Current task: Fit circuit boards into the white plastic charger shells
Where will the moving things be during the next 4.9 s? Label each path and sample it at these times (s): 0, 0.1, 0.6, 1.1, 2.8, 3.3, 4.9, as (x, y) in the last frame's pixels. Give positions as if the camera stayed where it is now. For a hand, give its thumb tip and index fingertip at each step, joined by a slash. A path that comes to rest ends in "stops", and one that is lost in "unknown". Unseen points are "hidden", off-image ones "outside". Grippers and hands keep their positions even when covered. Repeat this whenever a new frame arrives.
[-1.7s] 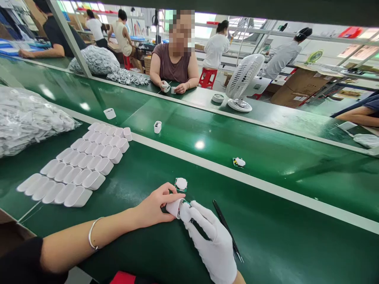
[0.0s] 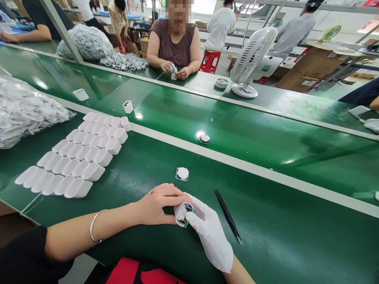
white plastic charger shell: (183, 213) (183, 213) (181, 202) (182, 204) (186, 203) (184, 166) (171, 130)
green circuit board with white disc: (186, 215) (185, 215) (181, 203) (182, 204) (186, 203) hidden hidden
black tweezers: (229, 216) (229, 216) (229, 211) (221, 197) (224, 207) (246, 213) (246, 213)
green circuit board with white disc: (182, 174) (182, 174) (182, 174) (182, 174) (182, 174) (182, 174) (209, 193)
left hand: (185, 222)/(191, 203) (184, 220)/(192, 203) (176, 211)/(189, 192) (179, 215)/(188, 200) (185, 209)/(192, 201) (180, 156)/(189, 161) (162, 119)/(157, 114)
right hand: (184, 206)/(179, 191) (181, 204)/(176, 193) (226, 206)/(230, 216) (217, 192)/(215, 188) (222, 194)/(219, 186) (191, 203)/(189, 185) (213, 198)/(214, 182)

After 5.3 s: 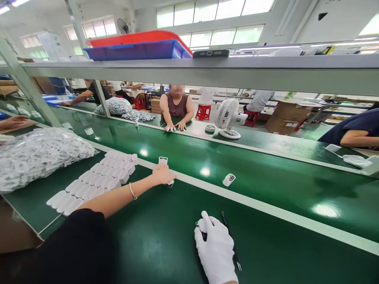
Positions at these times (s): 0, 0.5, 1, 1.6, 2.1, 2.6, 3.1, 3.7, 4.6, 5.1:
green circuit board with white disc: (203, 226) (204, 226) (203, 227) (198, 229) (193, 230) (191, 230) (192, 231) (192, 231) (194, 241) (187, 233)
white plastic charger shell: (134, 159) (143, 161) (153, 164) (182, 218) (182, 221) (183, 223) (185, 225) (185, 224) (191, 235) (186, 230)
left hand: (174, 175)/(168, 170) (152, 162)/(148, 157) (155, 169)/(151, 160) (180, 227)/(183, 211) (178, 230)/(186, 215) (181, 231)/(187, 217) (184, 235)/(190, 218) (185, 234)/(190, 217) (185, 246)/(197, 224) (181, 243)/(193, 222)
right hand: (202, 226)/(201, 212) (200, 225)/(204, 212) (203, 229)/(205, 214) (199, 231)/(200, 221) (198, 235)/(194, 222) (196, 234)/(190, 219) (199, 236)/(192, 223) (199, 236)/(192, 223) (189, 225)/(192, 215) (223, 223)/(229, 224)

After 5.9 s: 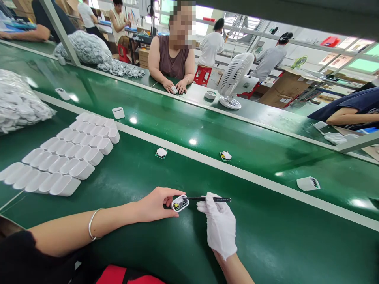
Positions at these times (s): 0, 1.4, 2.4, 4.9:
black tweezers: (206, 199) (206, 201) (229, 210) (229, 245)
green circuit board with white disc: (180, 204) (182, 206) (166, 125) hidden
white plastic charger shell: (179, 204) (185, 206) (167, 124) (107, 113)
left hand: (177, 216)/(185, 196) (176, 213)/(187, 200) (169, 121)/(167, 120) (131, 148)/(132, 147)
right hand: (206, 192)/(206, 193) (202, 194)/(203, 193) (218, 195)/(212, 190) unknown

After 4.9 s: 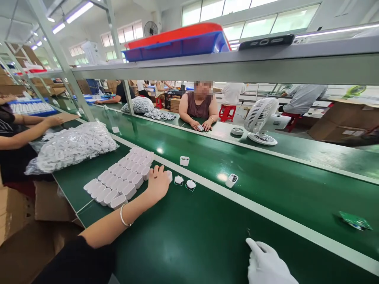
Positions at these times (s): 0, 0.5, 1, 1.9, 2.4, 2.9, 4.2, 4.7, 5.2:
green circuit board with white disc: (178, 181) (178, 181) (188, 196) (227, 241) (220, 251) (207, 254) (203, 253) (208, 257) (203, 261)
white plastic charger shell: (168, 177) (168, 184) (169, 176) (197, 210) stops
white plastic charger shell: hidden (144, 170) (172, 184) (199, 242) (201, 244) (197, 248) (203, 251) (207, 257) (202, 260)
green circuit board with white disc: (355, 222) (355, 222) (355, 222) (355, 222) (355, 222) (355, 222) (355, 222) (212, 170) (204, 168)
left hand: (166, 177)/(166, 176) (148, 174)/(150, 172) (173, 182)/(171, 180) (194, 245)/(198, 235) (196, 258)/(211, 235) (192, 255)/(216, 235) (198, 265)/(216, 243) (199, 270)/(217, 243) (203, 278)/(214, 265)

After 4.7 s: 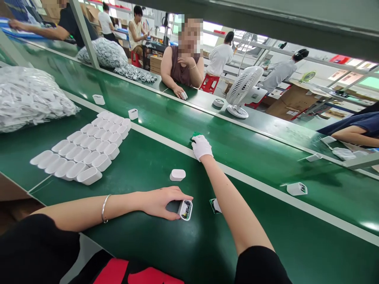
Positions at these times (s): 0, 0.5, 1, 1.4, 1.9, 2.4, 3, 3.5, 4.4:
black tweezers: hidden hidden hidden hidden (241, 206) (216, 203) (199, 203) stops
green circuit board with white disc: (186, 210) (182, 213) (183, 213) (182, 213) (182, 213) (181, 201) stops
white plastic charger shell: (185, 210) (181, 213) (182, 212) (181, 213) (181, 213) (181, 202) stops
green circuit board with white disc: (195, 137) (187, 136) (197, 148) (207, 160) (221, 176) stops
left hand: (178, 220)/(194, 199) (181, 226)/(191, 215) (181, 226)/(191, 213) (179, 223)/(190, 213) (178, 224)/(192, 212) (174, 212)/(192, 194) (179, 209)/(188, 201) stops
right hand: (192, 143)/(191, 138) (190, 137)/(190, 136) (177, 131)/(178, 130) (218, 162)/(216, 159) (238, 189)/(237, 186) (232, 207)/(215, 204) (216, 207)/(198, 202) (215, 209)/(200, 204) (211, 208)/(197, 204)

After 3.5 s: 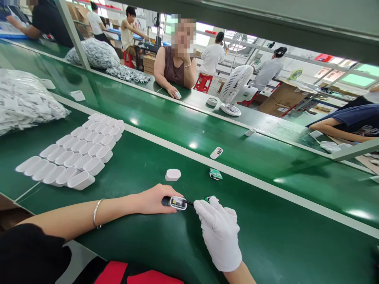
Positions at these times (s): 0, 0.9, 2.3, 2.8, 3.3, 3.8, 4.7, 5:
black tweezers: (193, 204) (192, 204) (204, 201) (203, 209) stops
white plastic charger shell: (178, 204) (178, 203) (178, 203) (176, 205) (195, 220) (209, 185) (223, 149) (223, 149)
green circuit board with white disc: (216, 174) (216, 174) (216, 174) (216, 174) (216, 174) (216, 174) (224, 172) (219, 182)
left hand: (175, 211)/(184, 201) (174, 211)/(184, 200) (173, 210)/(184, 197) (172, 210)/(186, 197) (171, 187)/(178, 169) (170, 180)/(179, 170) (170, 184)/(180, 171) (170, 185)/(180, 172)
right hand: (210, 207)/(196, 203) (207, 207)/(193, 203) (215, 203)/(204, 203) (181, 213)/(170, 202) (198, 206)/(190, 208) unknown

